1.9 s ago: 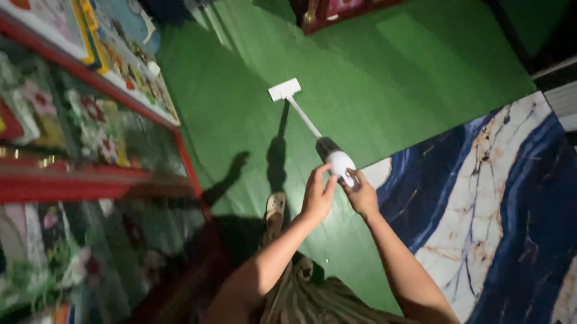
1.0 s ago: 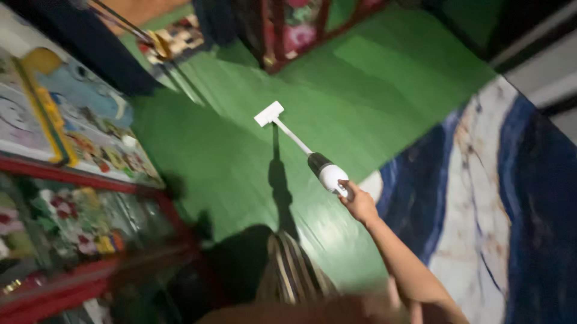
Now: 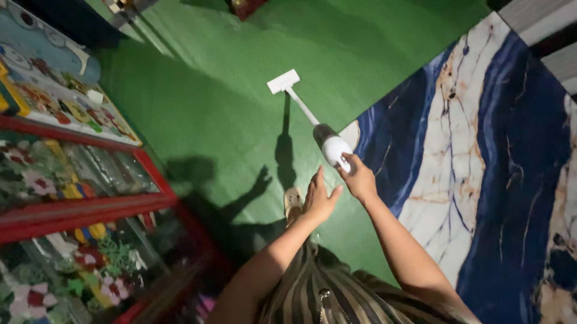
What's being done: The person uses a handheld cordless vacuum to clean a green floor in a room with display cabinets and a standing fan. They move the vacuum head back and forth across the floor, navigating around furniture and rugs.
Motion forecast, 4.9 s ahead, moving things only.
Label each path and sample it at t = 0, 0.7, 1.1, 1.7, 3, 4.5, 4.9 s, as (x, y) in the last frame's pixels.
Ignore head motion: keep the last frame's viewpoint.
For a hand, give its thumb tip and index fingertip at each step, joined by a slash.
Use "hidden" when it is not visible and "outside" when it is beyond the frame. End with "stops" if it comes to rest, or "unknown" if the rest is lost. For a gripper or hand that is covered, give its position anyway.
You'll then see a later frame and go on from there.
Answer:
white cordless stick vacuum: (323, 133) (321, 83) (394, 172) (401, 183) (396, 259) (273, 178) (339, 287)
left hand: (341, 189)/(320, 167) (330, 156)/(319, 145) (428, 212)/(410, 189) (422, 232)/(402, 208) (439, 285)/(413, 258) (306, 255)/(286, 236) (387, 320)/(362, 286)
right hand: (338, 167)/(345, 154) (336, 113)/(342, 101) (425, 212)/(428, 195) (433, 225)/(437, 208) (450, 316)/(442, 287) (306, 215)/(304, 191) outside/(384, 311)

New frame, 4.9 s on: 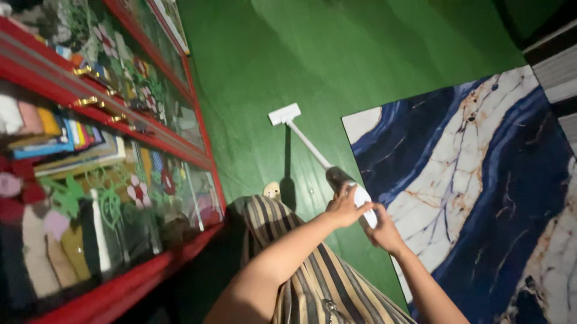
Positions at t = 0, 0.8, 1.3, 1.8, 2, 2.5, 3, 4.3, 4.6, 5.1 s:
white cordless stick vacuum: (335, 176) (266, 90) (219, 30) (246, 97) (268, 143) (268, 164) (204, 87) (248, 224) (229, 175) (289, 237)
left hand: (370, 207)/(354, 185) (290, 127)/(273, 118) (237, 94)/(222, 89) (271, 124)/(255, 120) (294, 158)/(277, 149) (291, 179)/(276, 170) (234, 153)/(215, 147) (266, 272)/(252, 267) (242, 272)/(231, 266) (266, 254)/(257, 247)
right hand: (366, 228)/(368, 207) (289, 127)/(291, 106) (240, 63)/(239, 43) (268, 131)/(270, 113) (294, 180)/(296, 163) (293, 196)/(296, 182) (218, 111)/(223, 103) (265, 247)/(269, 234) (245, 196)/(250, 185) (317, 271)/(320, 257)

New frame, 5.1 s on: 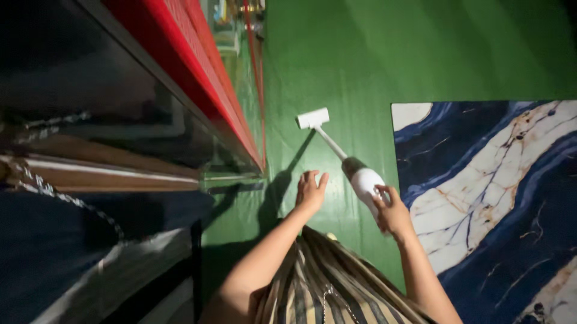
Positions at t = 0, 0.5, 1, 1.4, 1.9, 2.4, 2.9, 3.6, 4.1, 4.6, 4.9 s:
white cordless stick vacuum: (352, 166) (337, 111) (393, 213) (399, 218) (415, 133) (459, 190) (466, 137) (501, 311) (493, 246) (470, 184) (470, 246)
left hand: (327, 176)/(317, 172) (312, 182)/(301, 176) (390, 241)/(377, 231) (411, 253)/(396, 242) (389, 195)/(375, 190) (436, 201)/(421, 197) (448, 216)/(436, 213) (460, 306)/(446, 297) (456, 291)/(441, 284) (467, 295)/(454, 287) (465, 312)/(451, 303)
right hand: (374, 198)/(376, 190) (345, 137)/(350, 131) (409, 248)/(414, 237) (404, 257)/(412, 245) (422, 164)/(429, 156) (473, 233)/(478, 221) (476, 162)/(483, 154) outside (504, 282)/(510, 268) (478, 220)/(484, 196) (488, 290)/(490, 259)

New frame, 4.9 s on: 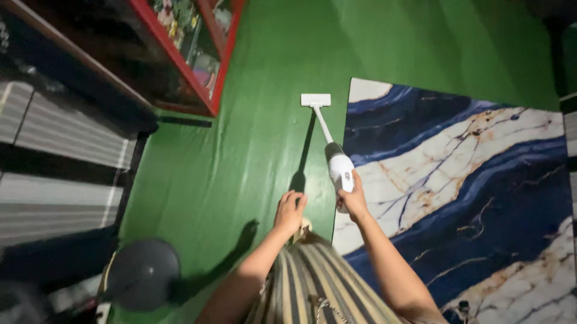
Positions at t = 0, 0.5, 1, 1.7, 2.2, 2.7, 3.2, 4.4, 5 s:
white cordless stick vacuum: (334, 150) (289, 193) (270, 73) (263, 139) (250, 182) (240, 88) (218, 104) outside outside
left hand: (304, 198)/(300, 196) (283, 224)/(282, 223) (243, 164)/(244, 167) (228, 192)/(227, 190) (213, 226)/(212, 224) (205, 189)/(204, 189) (197, 143)/(194, 144) outside outside
right hand: (340, 193)/(353, 170) (302, 241)/(311, 213) (283, 102)/(291, 82) (281, 173)/(284, 147) (267, 220)/(271, 194) (253, 118)/(257, 97) (231, 129)/(243, 113) outside (230, 8)/(245, 0)

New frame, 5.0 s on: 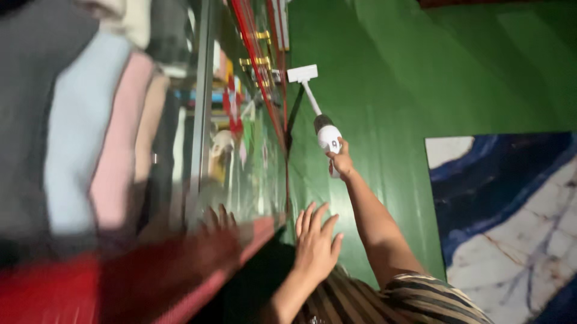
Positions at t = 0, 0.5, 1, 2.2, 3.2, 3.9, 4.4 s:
white cordless stick vacuum: (323, 122) (370, 295) (380, 298) outside outside outside outside
left hand: (340, 235)/(336, 216) outside outside outside outside outside outside
right hand: (327, 152)/(339, 136) outside/(400, 319) outside/(407, 314) outside outside outside outside

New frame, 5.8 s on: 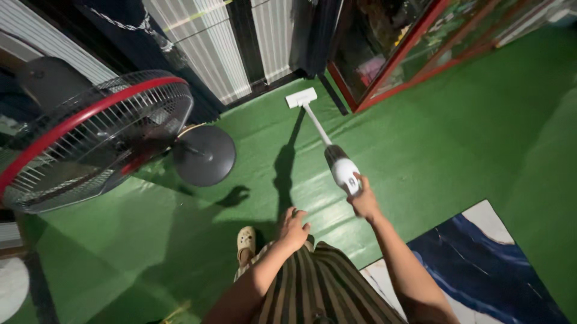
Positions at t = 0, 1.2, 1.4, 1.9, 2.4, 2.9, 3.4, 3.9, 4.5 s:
white cordless stick vacuum: (334, 154) (254, 176) (250, 212) (261, 280) (222, 194) (242, 279) (281, 210) outside (287, 253)
left hand: (308, 224)/(304, 212) (221, 259)/(214, 244) (229, 275)/(222, 258) (251, 303)/(246, 283) (201, 255)/(198, 236) (230, 275)/(236, 257) (209, 263)/(216, 251) (184, 320)/(195, 310) (217, 273)/(226, 265)
right hand: (350, 197)/(356, 173) (260, 219)/(272, 192) (257, 265)/(268, 234) outside/(288, 312) (226, 234)/(239, 217) outside/(249, 323) (264, 241)/(279, 235) outside (259, 280)/(275, 272)

